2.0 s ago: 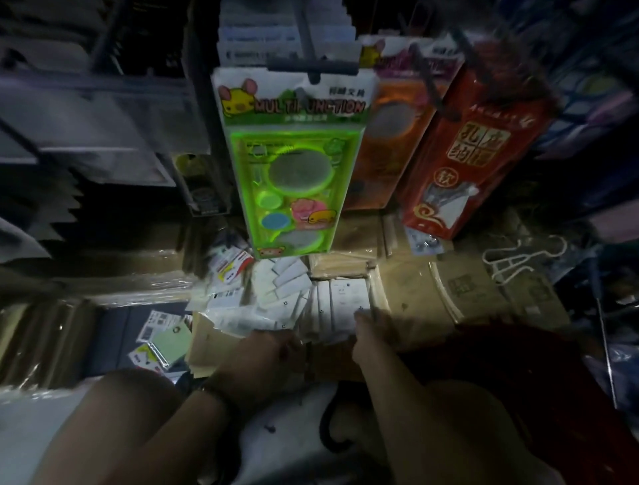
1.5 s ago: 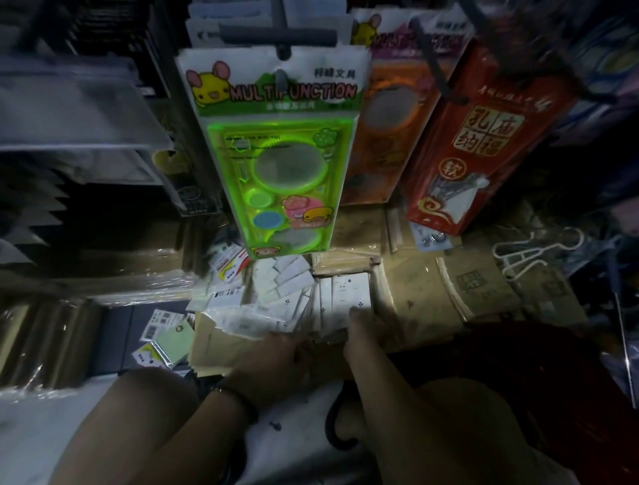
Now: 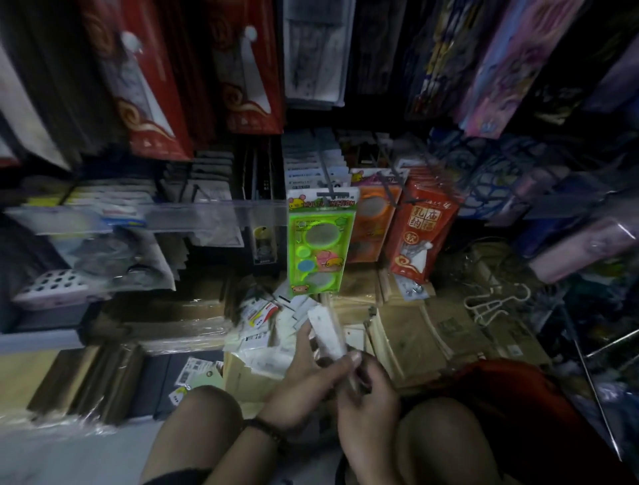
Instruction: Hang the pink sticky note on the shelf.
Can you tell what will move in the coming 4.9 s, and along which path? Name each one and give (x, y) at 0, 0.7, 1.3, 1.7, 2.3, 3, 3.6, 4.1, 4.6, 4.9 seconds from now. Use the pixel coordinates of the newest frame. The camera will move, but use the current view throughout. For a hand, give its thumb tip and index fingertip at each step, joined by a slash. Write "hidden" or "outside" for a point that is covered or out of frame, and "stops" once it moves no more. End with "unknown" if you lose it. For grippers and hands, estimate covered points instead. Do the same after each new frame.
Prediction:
white leaf-print sticky note pack: (330, 337) (345, 255) hidden hidden hidden hidden hidden hidden hidden hidden
left hand: (363, 359)/(338, 332) (306, 304)/(311, 265) outside unknown
right hand: (342, 367)/(341, 351) (340, 297)/(376, 248) unknown

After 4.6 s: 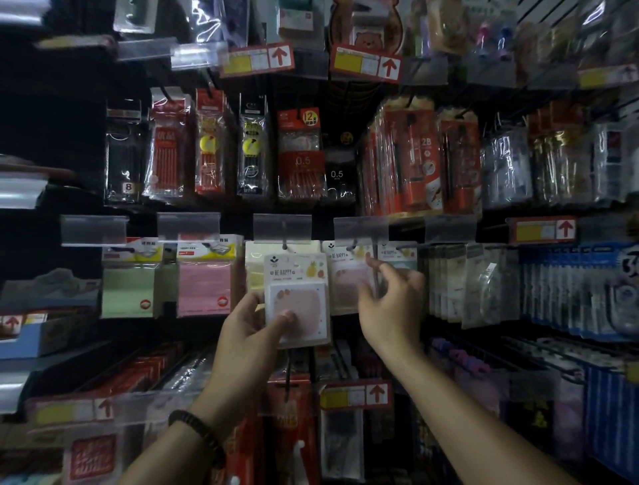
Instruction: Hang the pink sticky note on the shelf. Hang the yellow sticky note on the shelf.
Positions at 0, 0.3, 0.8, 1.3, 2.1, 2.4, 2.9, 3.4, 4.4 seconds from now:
pink sticky note pack: (349, 278) (349, 250) hidden hidden hidden hidden hidden hidden hidden
pink sticky note pack: (298, 300) (332, 302) (359, 274) (353, 280) (350, 269) stops
left hand: (288, 313)/(289, 294) (317, 318)/(324, 296) (319, 315)/(316, 290) (317, 314)/(330, 277) outside outside outside outside outside
right hand: (362, 281)/(368, 260) (349, 314)/(369, 264) (378, 286)/(386, 251) (378, 282)/(380, 254) (387, 386)/(387, 390) outside outside outside outside

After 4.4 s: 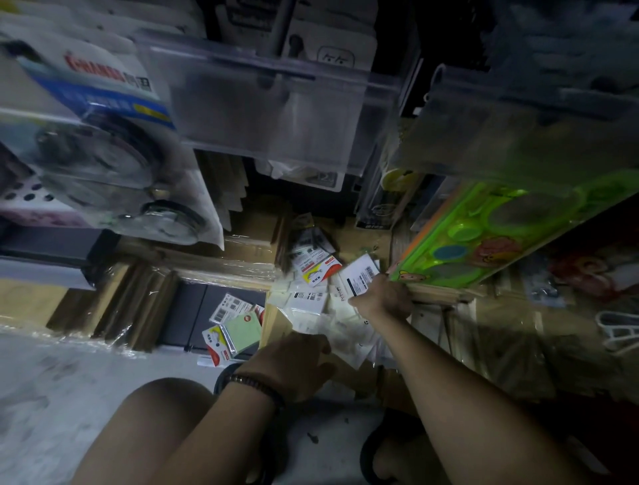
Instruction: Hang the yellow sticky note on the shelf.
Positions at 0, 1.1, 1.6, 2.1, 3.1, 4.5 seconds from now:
yellow sticky note pack: (354, 281) (355, 403) hidden hidden hidden hidden
left hand: (336, 362)/(333, 349) (351, 387)/(344, 365) unknown
right hand: (349, 299)/(373, 292) (368, 460)/(362, 408) outside unknown

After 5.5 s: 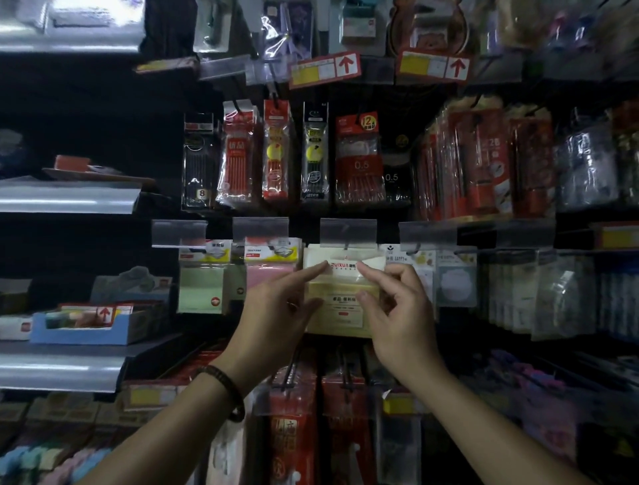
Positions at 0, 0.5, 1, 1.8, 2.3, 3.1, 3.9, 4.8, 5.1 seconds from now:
yellow sticky note pack: (341, 294) (343, 282) (340, 281) hidden hidden hidden hidden (337, 267) (337, 267)
left hand: (316, 300)/(323, 257) (321, 279)/(322, 240) (321, 303)/(327, 254) outside outside outside outside outside outside
right hand: (360, 293)/(363, 260) (365, 274)/(367, 244) (353, 306)/(360, 262) outside outside outside outside outside outside

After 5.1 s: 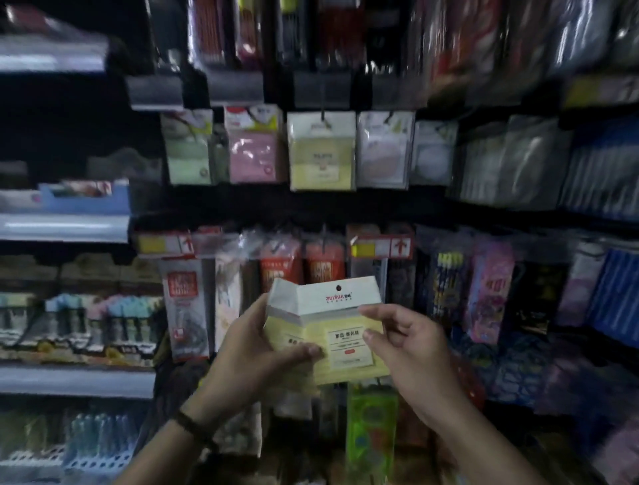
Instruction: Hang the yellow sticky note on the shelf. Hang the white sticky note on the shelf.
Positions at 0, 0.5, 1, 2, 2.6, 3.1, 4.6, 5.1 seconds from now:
yellow sticky note pack: (342, 331) (332, 182) (320, 137) (319, 144) (330, 107) hidden hidden hidden
yellow sticky note pack: (286, 333) (264, 216) (259, 174) (274, 181) (307, 134) (314, 128) hidden hidden
left hand: (315, 354)/(300, 303) (283, 241)/(305, 141) (278, 195)/(303, 107) (269, 178)/(293, 153) (294, 156)/(296, 127) (299, 142)/(299, 106) outside outside
right hand: (367, 336)/(362, 316) (353, 188)/(352, 163) (341, 142)/(341, 118) (328, 159)/(334, 137) (342, 152)/(346, 127) (348, 134)/(350, 115) (381, 465)/(386, 483) outside

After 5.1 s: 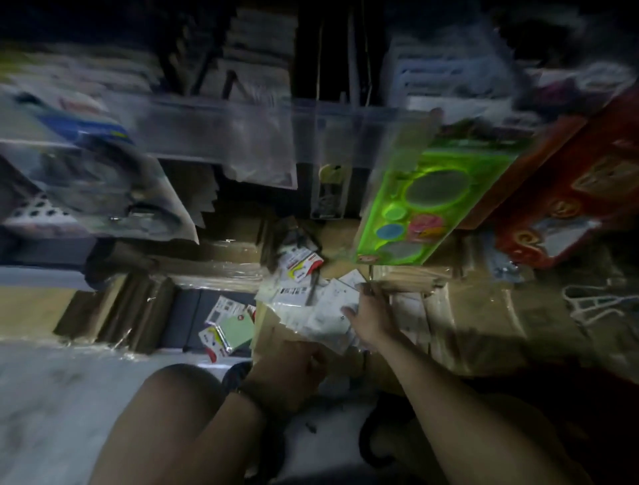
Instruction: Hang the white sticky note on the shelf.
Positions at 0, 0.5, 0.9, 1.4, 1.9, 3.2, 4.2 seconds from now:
white leaf-print sticky note pack: (339, 301) (338, 297) (350, 296) (340, 334) (438, 361) hidden hidden
left hand: (327, 365)/(328, 363) (319, 356)/(323, 350) (319, 351)/(311, 317) (344, 356)/(342, 352) (374, 391)/(368, 330) unknown
right hand: (341, 308)/(358, 287) (331, 304)/(365, 280) (357, 293)/(358, 292) (364, 341)/(355, 328) (444, 414)/(521, 331) unknown

